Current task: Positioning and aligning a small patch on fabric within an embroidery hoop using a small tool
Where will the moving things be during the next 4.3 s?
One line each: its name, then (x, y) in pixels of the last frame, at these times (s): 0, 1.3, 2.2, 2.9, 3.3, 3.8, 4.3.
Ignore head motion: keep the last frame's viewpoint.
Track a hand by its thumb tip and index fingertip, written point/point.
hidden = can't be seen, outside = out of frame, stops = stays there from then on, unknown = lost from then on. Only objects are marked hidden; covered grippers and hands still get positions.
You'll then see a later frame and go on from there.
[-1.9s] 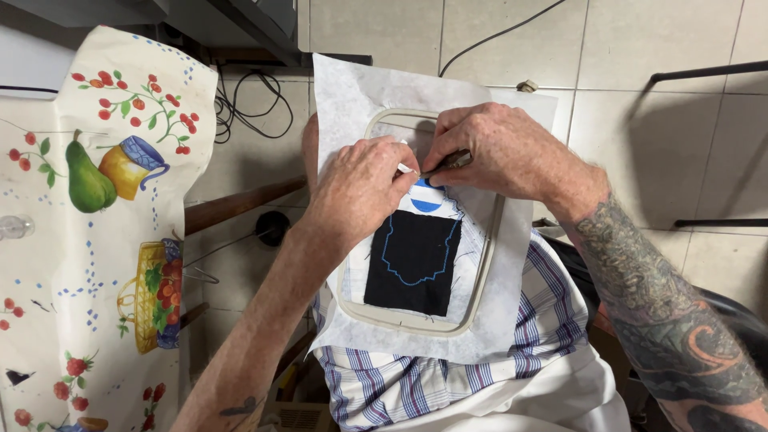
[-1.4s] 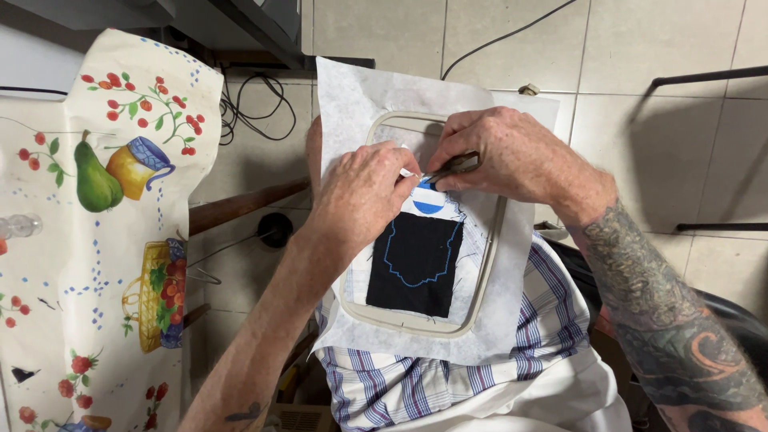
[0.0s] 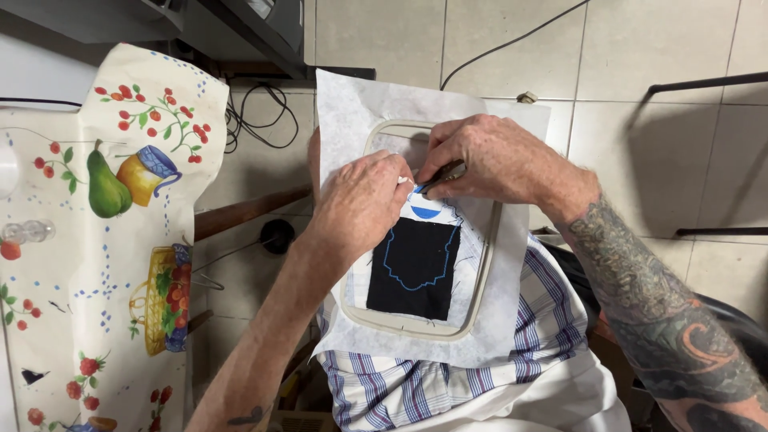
right hand: (429, 202)/(414, 183) (437, 205)/(430, 181) (422, 171)/(421, 165) (434, 193)/(413, 181) stops

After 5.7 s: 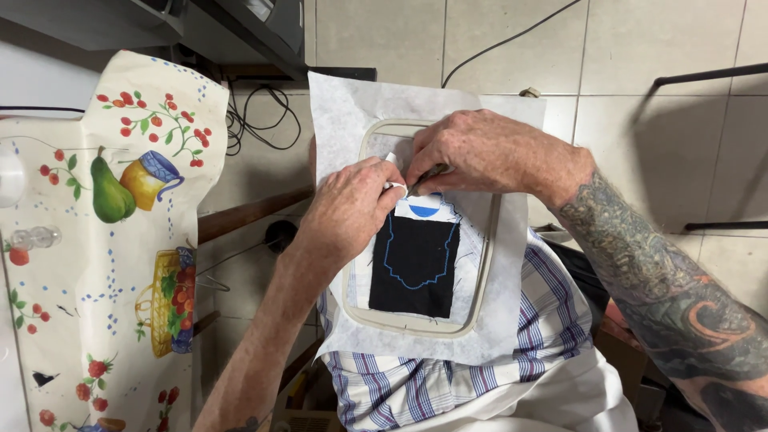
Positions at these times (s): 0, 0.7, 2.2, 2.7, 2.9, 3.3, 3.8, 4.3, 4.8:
small dark thread snips: (430, 174) (429, 175) (445, 198) (436, 200) (436, 202) (432, 202) (429, 205) stops
left hand: (399, 190)/(401, 185) (396, 193)/(400, 186) (393, 188)/(407, 187) (396, 195)/(399, 191) (393, 192)/(396, 192) (391, 191)/(392, 193) stops
right hand: (418, 200)/(403, 191) (417, 200)/(402, 192) (435, 214)/(431, 193) (419, 209)/(416, 187) (417, 208)/(414, 192) (414, 208)/(410, 193) (411, 213)/(405, 195) (406, 211)/(405, 190) (407, 210)/(399, 196)

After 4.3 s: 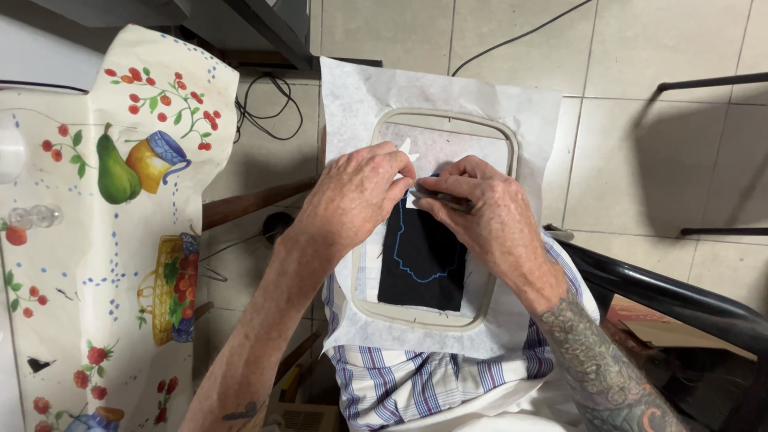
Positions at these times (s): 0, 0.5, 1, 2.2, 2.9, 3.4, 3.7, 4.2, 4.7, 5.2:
embroidery hoop with white backing and black patch: (432, 221) (432, 221) (432, 221) (431, 231) (450, 251) (452, 257) (450, 250) stops
small dark thread snips: (444, 198) (443, 201) (498, 197) (565, 193) (355, 207) (571, 200) (523, 217) (467, 232) (449, 233) (454, 231)
white fabric scrap: (407, 152) (408, 153) (84, 300) (52, 347) stops
left hand: (405, 180)/(404, 184) (406, 181)/(408, 185) (75, 337)/(72, 328) (362, 240)/(312, 196) (428, 375)/(408, 359) (428, 321)/(436, 302) (408, 286)/(420, 258) (439, 255)/(410, 265) (421, 237)/(411, 245) (415, 239)/(415, 245)
right hand: (425, 204)/(424, 182) (425, 203)/(417, 188) (470, 209)/(468, 181) (540, 204)/(535, 175) (356, 155)/(349, 127) (545, 208)/(536, 184) (504, 239)/(495, 203) (451, 237)/(442, 221) (443, 245)/(435, 217) (446, 241)/(436, 212)

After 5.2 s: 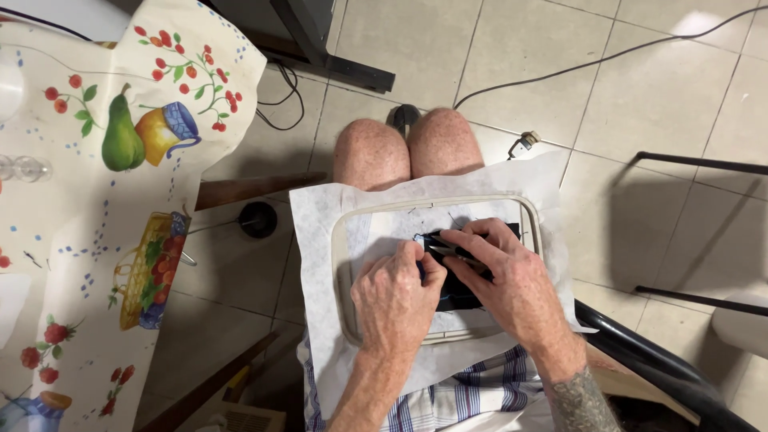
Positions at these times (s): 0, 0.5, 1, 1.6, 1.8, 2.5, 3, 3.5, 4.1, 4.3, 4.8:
small dark thread snips: (457, 254) (456, 252) (454, 250) (459, 250) (462, 248) (453, 248) (447, 248) (500, 216) (564, 306) (545, 266) (491, 263)
left hand: (417, 255)/(418, 261) (417, 254)/(417, 261) (420, 255)/(418, 263) (428, 255)/(419, 261) (428, 250)/(420, 253) (419, 254)/(419, 256) (419, 254)/(420, 256) (419, 254)/(419, 256) (443, 237)/(438, 247) (445, 251)/(442, 261) (451, 245)/(443, 271)
right hand: (448, 263)/(442, 233) (445, 256)/(438, 227) (442, 251)/(435, 234) (447, 254)/(442, 231) (449, 251)/(444, 227) (440, 249)/(433, 230) (440, 252)/(433, 233) (479, 229)/(481, 202) (543, 303)/(538, 291) (529, 283)/(529, 247) (476, 274)/(478, 244)

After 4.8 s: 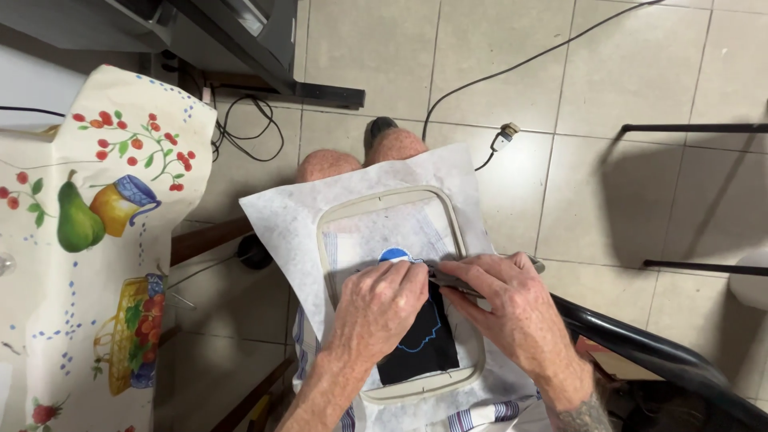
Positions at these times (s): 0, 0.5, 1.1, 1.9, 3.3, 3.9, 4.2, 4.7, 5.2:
embroidery hoop with white backing and black patch: (400, 294) (400, 294) (403, 291) (404, 292) (407, 290) (406, 291) (403, 288) (397, 278) (387, 269)
small dark thread snips: (456, 281) (460, 280) (456, 276) (462, 282) (452, 277) (488, 272) (474, 243) (391, 195) (439, 247)
left hand: (417, 268)/(410, 295) (420, 271)/(418, 284) (426, 270)/(420, 285) (425, 274)/(423, 280) (420, 269)/(421, 285) (420, 273)/(419, 276) (413, 266)/(410, 270) (402, 267)/(379, 249) (365, 253)/(373, 253)
right hand: (444, 294)/(441, 264) (447, 285)/(440, 262) (445, 281)/(442, 263) (449, 289)/(446, 263) (442, 282)/(438, 261) (462, 283)/(460, 255) (450, 250)/(450, 222) (378, 216)/(360, 195) (423, 258)/(422, 224)

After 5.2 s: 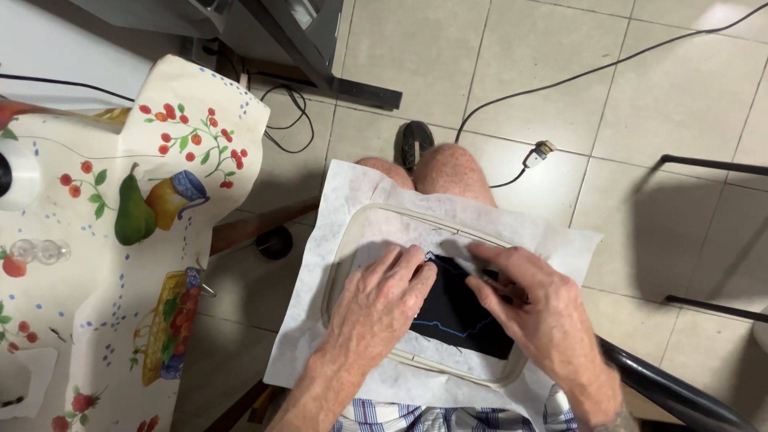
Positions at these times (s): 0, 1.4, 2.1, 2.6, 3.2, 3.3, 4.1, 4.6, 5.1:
small dark thread snips: (490, 278) (460, 281) (463, 280) (459, 275) stops
left hand: (410, 275)/(419, 276) (422, 268)/(427, 274) stops
right hand: (471, 288)/(473, 252) (446, 282)/(447, 253) (448, 281)/(449, 252) (446, 281)/(446, 251) (443, 280)/(445, 250) (444, 280)/(444, 250) (443, 280)/(443, 258) stops

